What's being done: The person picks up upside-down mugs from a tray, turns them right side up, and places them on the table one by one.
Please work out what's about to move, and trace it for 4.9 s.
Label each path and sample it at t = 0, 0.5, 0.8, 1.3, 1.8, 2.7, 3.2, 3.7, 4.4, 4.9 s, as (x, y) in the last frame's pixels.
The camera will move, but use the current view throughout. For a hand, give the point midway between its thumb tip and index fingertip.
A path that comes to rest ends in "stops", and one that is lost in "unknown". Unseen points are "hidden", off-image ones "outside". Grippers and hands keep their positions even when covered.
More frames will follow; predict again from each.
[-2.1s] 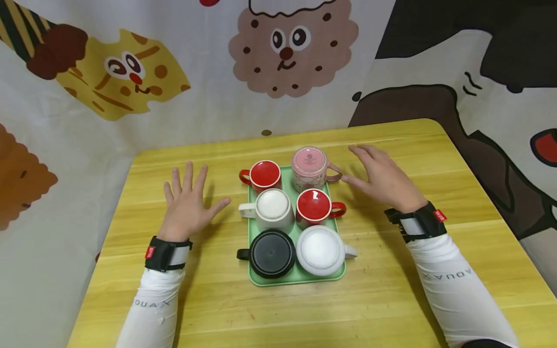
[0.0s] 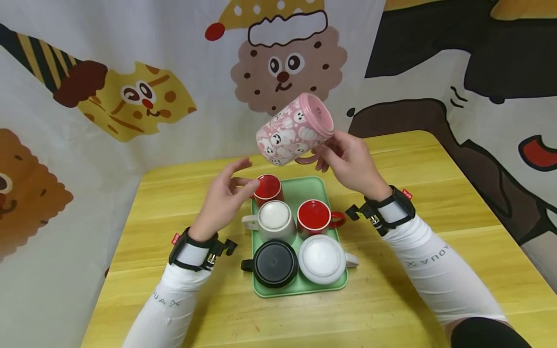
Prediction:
pink patterned mug: (294, 130) (283, 129) (278, 129) (238, 134) (218, 144) (212, 167) stops
left hand: (256, 170) (281, 170) (269, 171) (234, 168) (212, 169) (204, 181) (203, 182) (201, 183) (213, 195) (238, 205)
right hand: (317, 147) (300, 155) (297, 154) (325, 154) (333, 168) (340, 179) (339, 181) (338, 183) (333, 194) (338, 218)

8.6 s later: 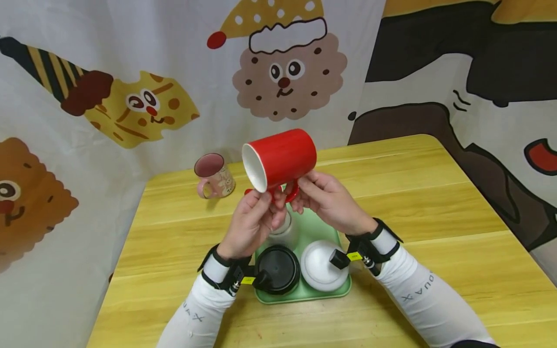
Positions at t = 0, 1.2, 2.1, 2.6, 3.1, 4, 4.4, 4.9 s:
red mug with white inside: (279, 159) (233, 144) (246, 164) (246, 168) (247, 169) (240, 170) stops
left hand: (277, 197) (229, 170) (240, 177) (239, 180) (240, 182) (227, 188) (236, 207) (240, 219)
right hand: (295, 183) (335, 163) (345, 177) (345, 181) (345, 183) (344, 211) (344, 251) (346, 263)

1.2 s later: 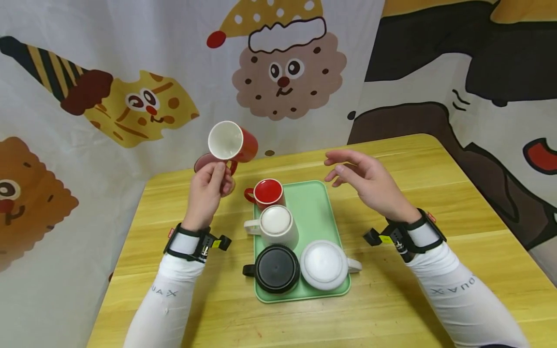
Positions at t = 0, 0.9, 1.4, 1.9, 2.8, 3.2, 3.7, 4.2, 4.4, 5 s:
red mug with white inside: (232, 143) (246, 163) (246, 167) stops
wide white mug: (324, 265) (324, 265) (324, 265) (324, 265) (324, 265) (324, 265) (324, 265) (321, 257) (322, 249) (325, 216)
left hand: (229, 169) (240, 177) (239, 179) (240, 181) (227, 188) (235, 207) (240, 219) stops
right hand: (334, 162) (344, 176) (344, 181) (344, 182) (343, 211) (343, 250) (345, 262) (347, 262) (350, 257) (362, 227)

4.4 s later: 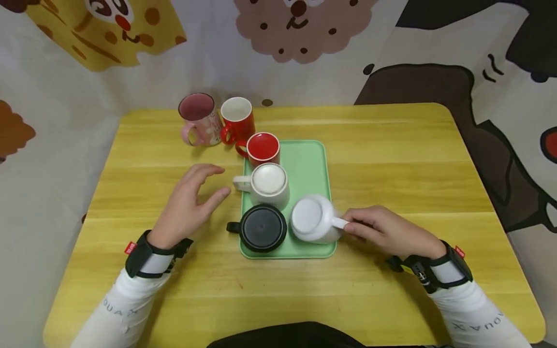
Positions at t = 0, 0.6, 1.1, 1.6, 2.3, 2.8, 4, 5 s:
wide white mug: (315, 218) (325, 187) (300, 136) (274, 131) (293, 105) (278, 76) (283, 117) (283, 121)
left hand: (228, 181) (229, 180) (288, 189) (296, 168) (293, 147) (271, 104) (271, 123) (269, 136)
right hand: (348, 233) (370, 205) (337, 167) (307, 167) (298, 160) (335, 153) (345, 165) (343, 170)

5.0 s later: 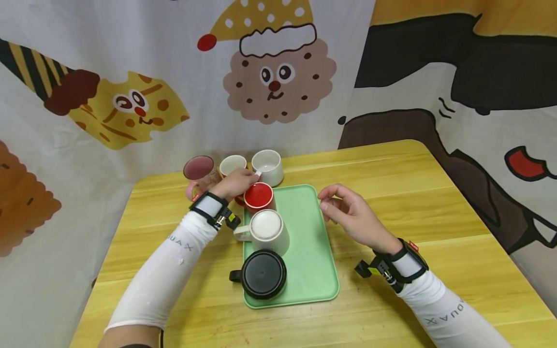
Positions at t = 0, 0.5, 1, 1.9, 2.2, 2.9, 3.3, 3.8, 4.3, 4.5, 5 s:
red mug with white inside: (259, 198) (259, 198) (259, 198) (252, 194) (249, 185) (241, 176) (244, 172) (248, 169) (263, 174) stops
left hand: (261, 181) (252, 186) (244, 198) (235, 202) (231, 195) (228, 193) (229, 194) (235, 195) (249, 203) (252, 204) (262, 200)
right hand: (323, 203) (322, 204) (322, 205) (319, 206) (312, 203) (295, 198) (293, 199) (280, 204) (275, 205) (276, 210) (287, 211)

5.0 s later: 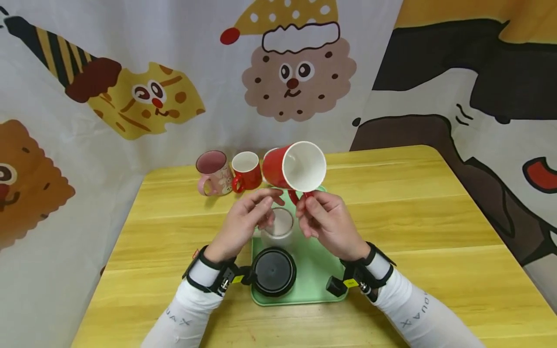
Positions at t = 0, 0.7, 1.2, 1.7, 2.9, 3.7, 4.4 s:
red mug with white inside: (294, 166) (277, 164) (249, 161) (241, 162) (281, 142) (309, 155) (307, 162)
left hand: (278, 197) (234, 181) (218, 180) (207, 176) (200, 173) (206, 174) (210, 174)
right hand: (307, 207) (298, 185) (267, 174) (259, 175) (301, 157) (320, 166) (319, 173)

